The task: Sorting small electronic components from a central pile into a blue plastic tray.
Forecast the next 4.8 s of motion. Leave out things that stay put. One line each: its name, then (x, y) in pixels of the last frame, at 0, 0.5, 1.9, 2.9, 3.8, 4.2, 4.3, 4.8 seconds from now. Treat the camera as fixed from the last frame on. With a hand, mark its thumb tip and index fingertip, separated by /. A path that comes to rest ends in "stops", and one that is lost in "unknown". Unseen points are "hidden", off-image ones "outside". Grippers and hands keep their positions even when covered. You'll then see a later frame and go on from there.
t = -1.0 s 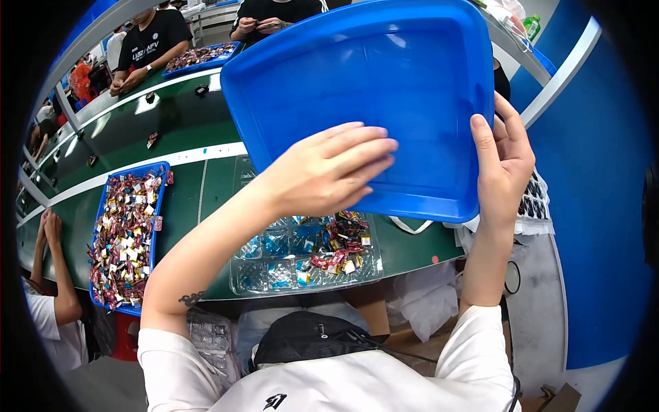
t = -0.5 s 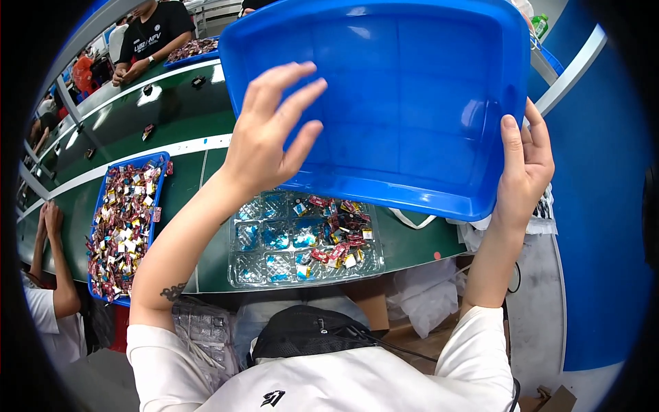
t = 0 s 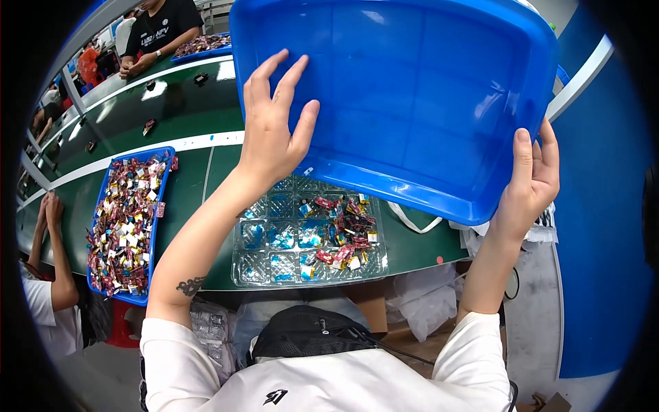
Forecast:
empty blue plastic tray: (396, 99) (396, 95) (398, 110) (395, 117) (402, 118) (399, 118) (403, 118) (409, 115)
left hand: (311, 101)/(307, 60) (367, 114)/(367, 62) (386, 187)/(397, 120) (361, 202)/(372, 141) (331, 205)/(346, 155) (326, 203)/(350, 171) (310, 194)/(328, 161) (302, 187)/(314, 145)
right hand: (523, 129)/(532, 109) (513, 126)/(523, 108) (517, 134)/(528, 117) (530, 144)/(538, 128) (533, 153)/(541, 137) (535, 153)/(541, 134) (535, 154)/(541, 136) (540, 156)/(546, 141)

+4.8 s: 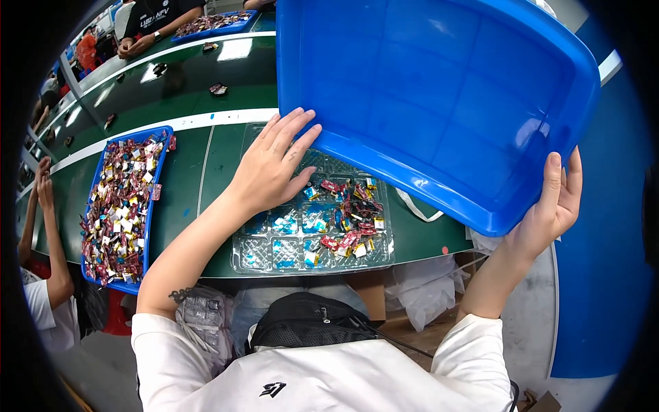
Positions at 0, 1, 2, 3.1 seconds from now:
empty blue plastic tray: (438, 97) (444, 103) (423, 110) (349, 145)
left hand: (307, 168)/(323, 125) (298, 162)/(309, 129) (286, 149)/(280, 146) (213, 153)/(205, 135)
right hand: (558, 153)/(562, 139) (562, 177)/(571, 158) (508, 167)/(501, 158) (431, 156)/(430, 138)

